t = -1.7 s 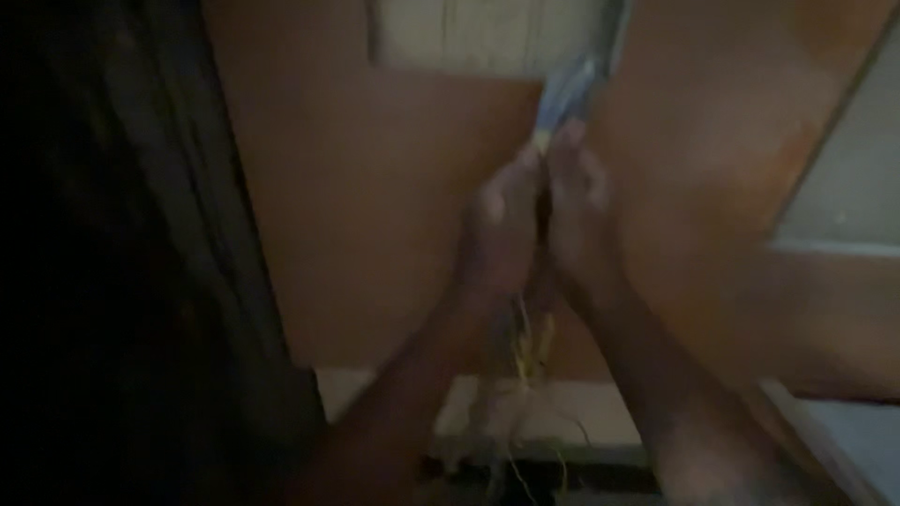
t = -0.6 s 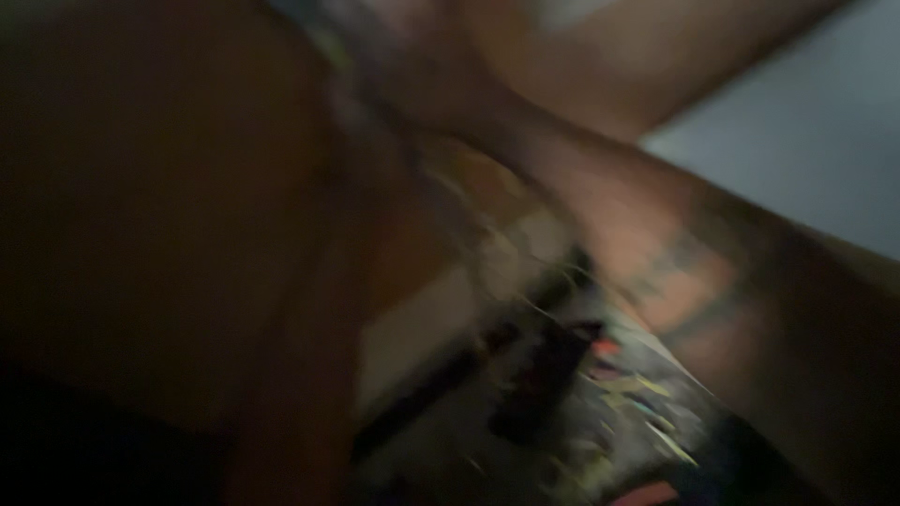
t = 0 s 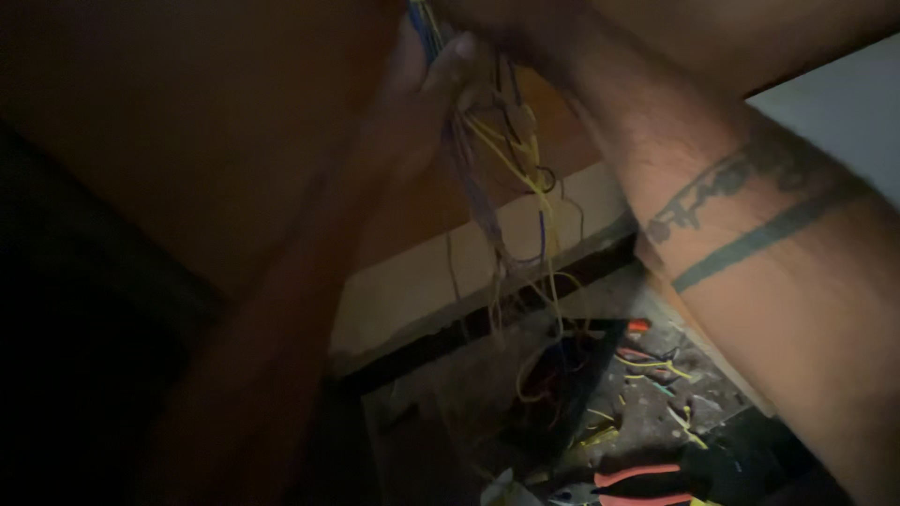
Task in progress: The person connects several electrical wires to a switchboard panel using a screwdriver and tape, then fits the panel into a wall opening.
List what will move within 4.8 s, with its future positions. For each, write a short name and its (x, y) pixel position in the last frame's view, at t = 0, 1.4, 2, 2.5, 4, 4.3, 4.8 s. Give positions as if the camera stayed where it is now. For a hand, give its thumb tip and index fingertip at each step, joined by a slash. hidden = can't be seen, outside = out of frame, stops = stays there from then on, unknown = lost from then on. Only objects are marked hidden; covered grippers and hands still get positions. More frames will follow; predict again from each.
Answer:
bundle of coloured electrical wires: (478, 119) (417, 66) (393, 17) outside outside outside outside
black switchboard panel with white switches: (565, 387) hidden hidden hidden (368, 262) (403, 299) (450, 219)
left hand: (452, 49)/(452, 2) (405, 96)/(434, 89) (396, 44)/(435, 54) (351, 18)/(359, 49) outside outside outside
right hand: outside/(447, 13) outside outside/(404, 18) outside outside (241, 39)/(233, 56) outside

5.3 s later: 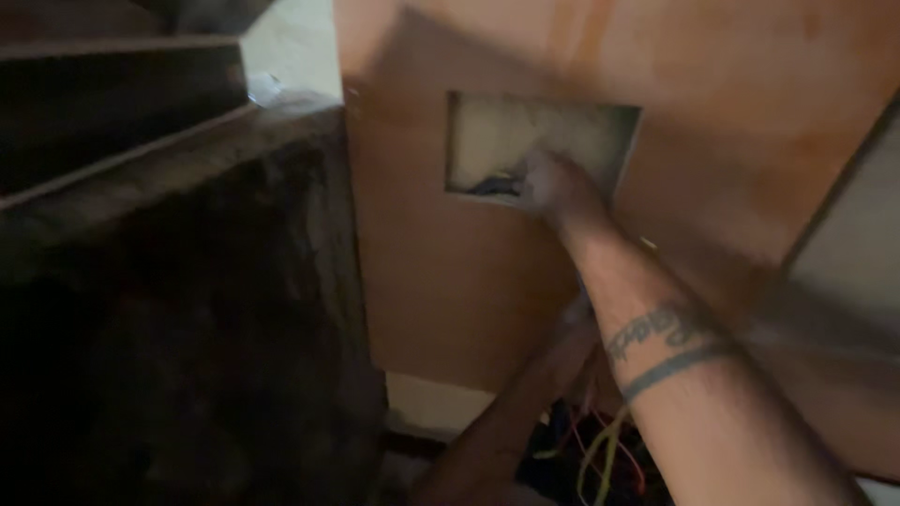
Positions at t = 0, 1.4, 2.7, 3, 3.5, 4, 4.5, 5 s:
bundle of coloured electrical wires: (541, 204) (542, 203) (552, 175) (550, 206) (548, 193) (539, 201) (555, 206) (548, 211)
black switchboard panel with white switches: (584, 457) (566, 390) (581, 346) (570, 356) (576, 359) (575, 363) (578, 367) (572, 381)
left hand: (613, 302)/(589, 301) (563, 190)/(556, 199) (554, 138)/(547, 140) (550, 146)/(541, 164) (563, 147)/(563, 165) (560, 154)/(555, 171) (559, 156)/(540, 170) (553, 169)/(538, 176)
right hand: (533, 176)/(534, 161) (635, 180)/(612, 178) (636, 222)/(651, 197) (617, 411)/(647, 383) (728, 173)/(727, 174) (704, 99)/(680, 135) (592, 245)/(590, 243) (579, 179)/(576, 183)

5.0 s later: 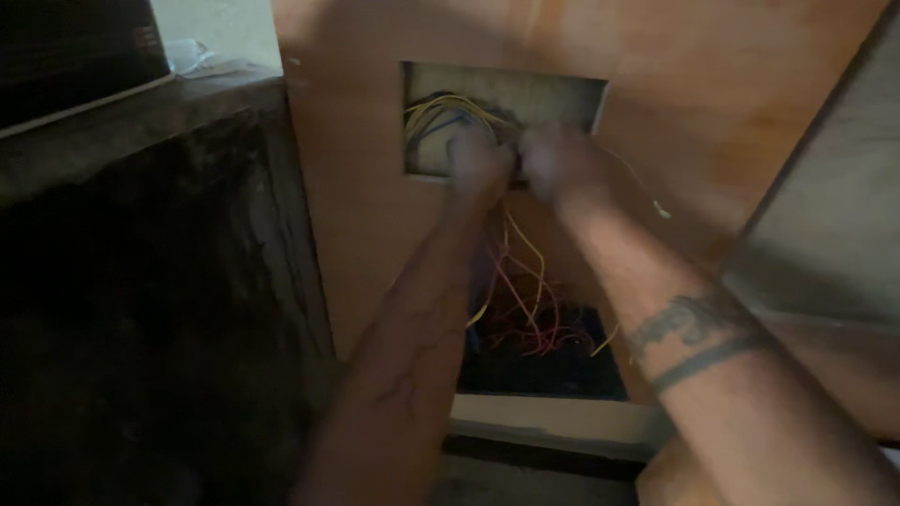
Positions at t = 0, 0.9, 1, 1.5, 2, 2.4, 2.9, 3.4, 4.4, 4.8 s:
bundle of coloured electrical wires: (503, 190) (501, 197) (502, 199) (508, 200) (500, 207) (506, 213) (497, 211) (501, 204) (496, 206) (494, 204)
black switchboard panel with white switches: (532, 358) (500, 370) (500, 371) (500, 369) (500, 374) (506, 376) (500, 376) stops
left hand: (508, 147)/(493, 154) (530, 184)/(512, 166) (529, 181)/(510, 164) (509, 172)/(496, 167) (505, 184)/(496, 171) (513, 179)/(497, 170) (506, 181)/(488, 166) (533, 169)/(499, 165) (510, 170)/(490, 169) (521, 175)/(481, 165)
right hand: (532, 156)/(530, 160) (573, 204)/(580, 203) (573, 229)/(596, 195) (543, 183)/(535, 183) (532, 176)/(529, 179) (528, 253)/(562, 209) (560, 193)/(554, 186) (562, 189)/(554, 169) (550, 197)/(561, 182) (489, 246)/(510, 230)

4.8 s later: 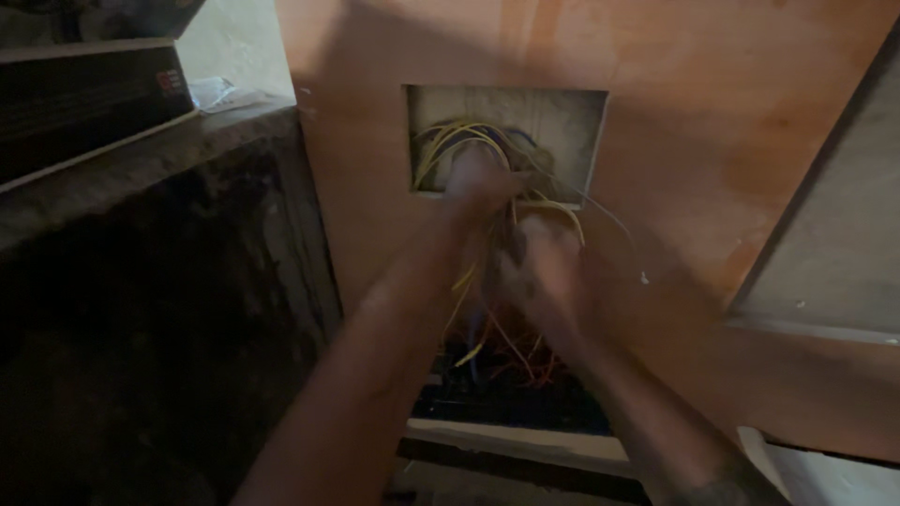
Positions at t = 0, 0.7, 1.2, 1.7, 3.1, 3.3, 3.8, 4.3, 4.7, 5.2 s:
bundle of coloured electrical wires: (503, 211) (509, 190) (509, 216) (518, 214) (533, 172) (538, 179) (534, 206) (544, 196) (547, 218) (526, 224)
black switchboard panel with white switches: (506, 387) (509, 371) (503, 384) (545, 382) (486, 327) (479, 320) (513, 335) (516, 321) (523, 335) (526, 365)
left hand: (533, 180)/(492, 171) (521, 160)/(488, 143) (478, 292)/(482, 288) (541, 291)/(515, 298) (525, 238)/(517, 233) (526, 235)/(519, 233) (530, 204)/(526, 212) (524, 179)/(512, 192) (527, 185)/(517, 196) (520, 224)/(499, 228)
right hand: (496, 256)/(518, 239) (511, 189)/(526, 201) (499, 192)/(524, 197) (506, 176)/(518, 164) (433, 163)/(432, 155) (432, 169)/(430, 161) (562, 154)/(548, 124) (544, 158)/(547, 181) (565, 205)/(572, 197) (568, 198)/(576, 196)

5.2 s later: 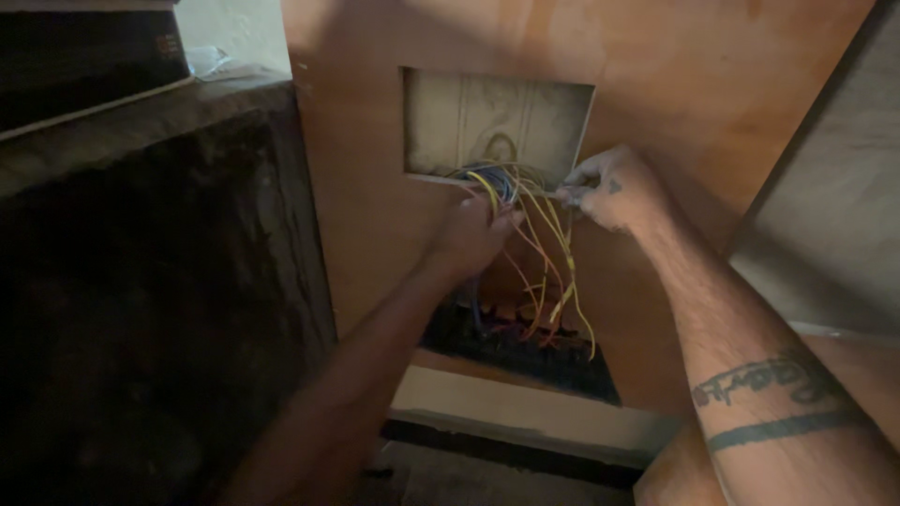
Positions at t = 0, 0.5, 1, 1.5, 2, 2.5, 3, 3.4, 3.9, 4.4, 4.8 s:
bundle of coloured electrical wires: (520, 218) (500, 243) (502, 243) (503, 238) (502, 252) (508, 216) (508, 209) (508, 225) stops
black switchboard panel with white switches: (517, 349) (494, 357) (492, 361) (497, 371) (470, 351) (466, 342) (470, 346) (483, 353) (492, 349) (496, 332) (511, 334)
left hand: (517, 216)/(496, 219) (521, 391)/(493, 391) (526, 379)/(526, 373) (519, 383)/(533, 362) (522, 384)/(506, 358) (518, 395)/(507, 350) (515, 393)/(500, 341) (526, 385)/(517, 357) (538, 365)/(542, 359) (490, 368)/(495, 360) (411, 349)/(409, 336)
right hand: (561, 194)/(569, 193) (556, 199)/(563, 194) (550, 218)/(551, 215) (552, 215)/(545, 208) (481, 172)/(477, 175) (430, 224)/(439, 215) (424, 246)/(430, 238) (543, 285)/(558, 273) (596, 403)/(598, 379) (621, 377)/(620, 352) (624, 367)/(634, 357)

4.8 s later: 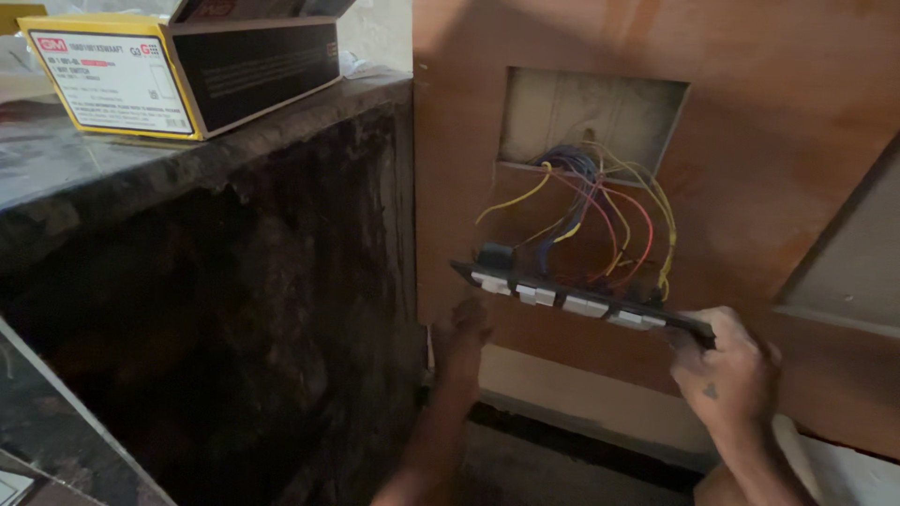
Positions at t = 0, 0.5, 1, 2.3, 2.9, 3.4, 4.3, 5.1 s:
bundle of coloured electrical wires: (584, 208) (584, 208) (584, 208) (615, 200) (538, 123) (556, 139) (591, 119) (619, 116)
black switchboard panel with white switches: (577, 298) (580, 305) (577, 281) (601, 283) (569, 212) (581, 224) (576, 198) (580, 188)
left hand: (484, 308)/(482, 299) (493, 302)/(494, 301) (472, 368)/(479, 365) (665, 176)/(665, 160) (645, 115)/(637, 119) (504, 162)/(471, 177) (559, 116)/(559, 110) (636, 97)/(630, 91)
right hand: (679, 330)/(688, 321) (681, 331)/(692, 329) (694, 323)/(703, 309) (708, 301)/(705, 287) (660, 197)/(697, 185) (679, 204)/(710, 190) (663, 194)/(687, 183) (674, 180)/(703, 172)

